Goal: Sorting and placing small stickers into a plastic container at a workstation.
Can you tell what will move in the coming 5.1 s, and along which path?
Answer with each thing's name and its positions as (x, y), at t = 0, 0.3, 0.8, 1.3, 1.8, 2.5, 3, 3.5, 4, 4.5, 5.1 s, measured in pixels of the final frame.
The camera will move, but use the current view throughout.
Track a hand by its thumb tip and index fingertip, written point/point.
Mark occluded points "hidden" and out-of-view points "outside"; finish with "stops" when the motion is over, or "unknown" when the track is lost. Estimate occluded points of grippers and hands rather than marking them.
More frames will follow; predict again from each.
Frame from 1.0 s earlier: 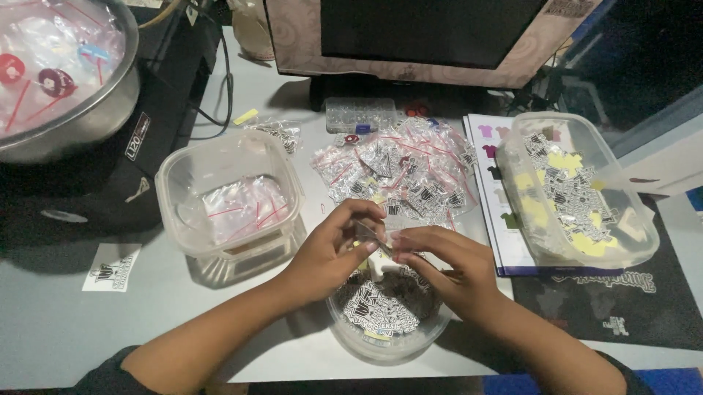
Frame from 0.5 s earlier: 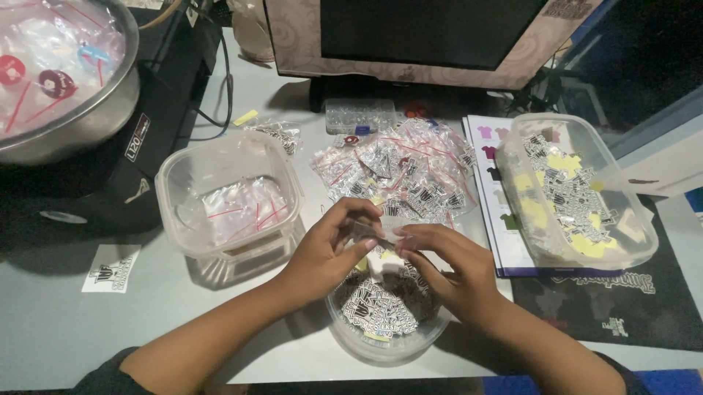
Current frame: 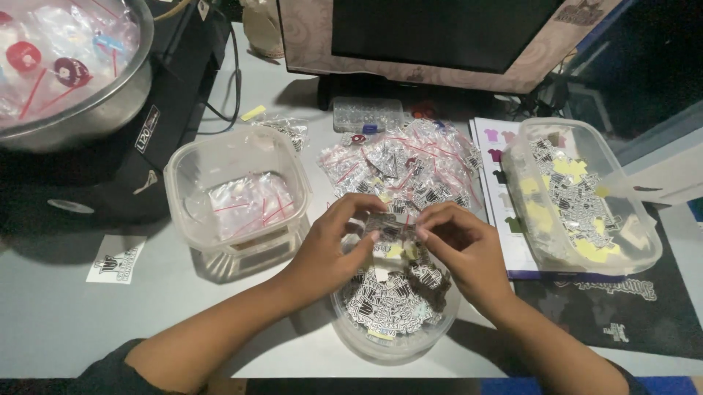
small clear zip bag with stickers: (390, 227) (394, 232) (398, 238) (396, 233) (395, 233) (401, 240) (408, 236) (391, 228) (388, 233) stops
left hand: (376, 237)/(384, 207) (394, 258)/(401, 216) (399, 261)/(411, 237) (396, 259)/(408, 236) (399, 258)/(416, 235) (391, 251)/(410, 234) (386, 252)/(407, 235) (371, 227)/(373, 189) (383, 235)/(385, 195) (385, 242)/(387, 200) (383, 246)/(389, 216)
right hand: (417, 233)/(421, 232) (411, 239)/(417, 237) (410, 242)/(406, 243) (417, 229)/(416, 234) (421, 229)/(421, 234) (420, 233)/(419, 233) (433, 226)/(432, 224) (411, 228)/(411, 212) (397, 244)/(400, 229) (402, 249)/(404, 238) (409, 234)/(409, 221)

